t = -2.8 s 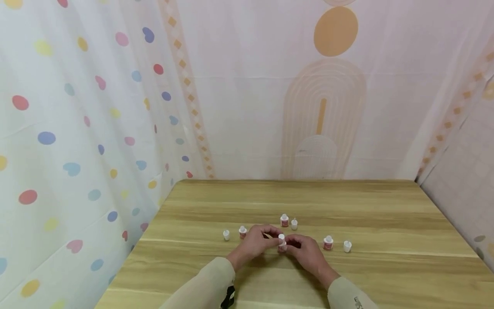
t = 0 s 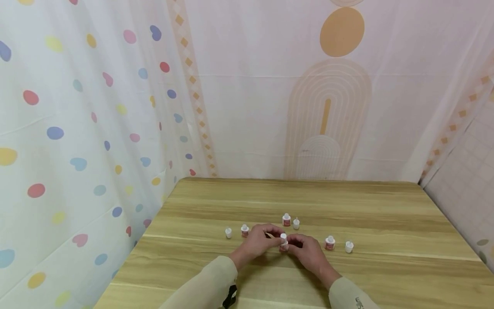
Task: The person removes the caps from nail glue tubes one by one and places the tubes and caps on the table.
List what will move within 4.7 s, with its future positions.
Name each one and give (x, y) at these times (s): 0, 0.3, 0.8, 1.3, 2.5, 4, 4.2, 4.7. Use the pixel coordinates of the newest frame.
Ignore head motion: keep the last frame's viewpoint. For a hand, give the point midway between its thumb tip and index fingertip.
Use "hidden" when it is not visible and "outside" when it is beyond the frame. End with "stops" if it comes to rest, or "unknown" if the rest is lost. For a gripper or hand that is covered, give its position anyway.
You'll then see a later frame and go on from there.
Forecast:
white nail glue brush cap: (283, 238) (284, 238) (283, 238) (283, 238) (283, 238) (278, 228) (275, 228) (274, 227)
left hand: (273, 236) (273, 237) (273, 236) (274, 236) (274, 237) (269, 228) stops

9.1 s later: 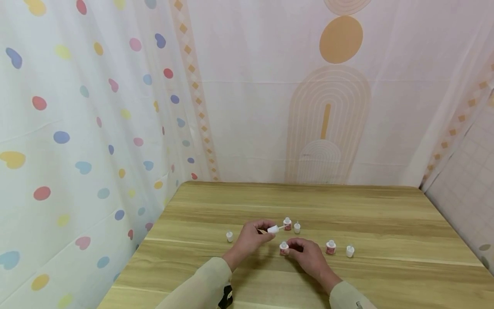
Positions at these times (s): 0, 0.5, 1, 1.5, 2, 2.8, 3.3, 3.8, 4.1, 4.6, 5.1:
left hand: (265, 229) (264, 228) (263, 229) (264, 227) (263, 226) (262, 227) (261, 228) (262, 228) (261, 229) (261, 233) (261, 239)

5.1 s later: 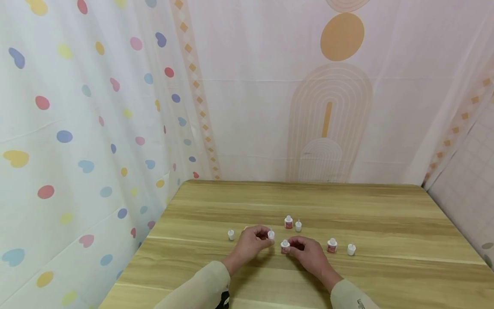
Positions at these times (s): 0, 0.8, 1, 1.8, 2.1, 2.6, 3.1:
white nail glue brush cap: (271, 235) (272, 244) (272, 244) stops
left hand: (262, 238) (263, 245) (263, 246) (262, 249) (262, 249) (261, 247) (255, 238)

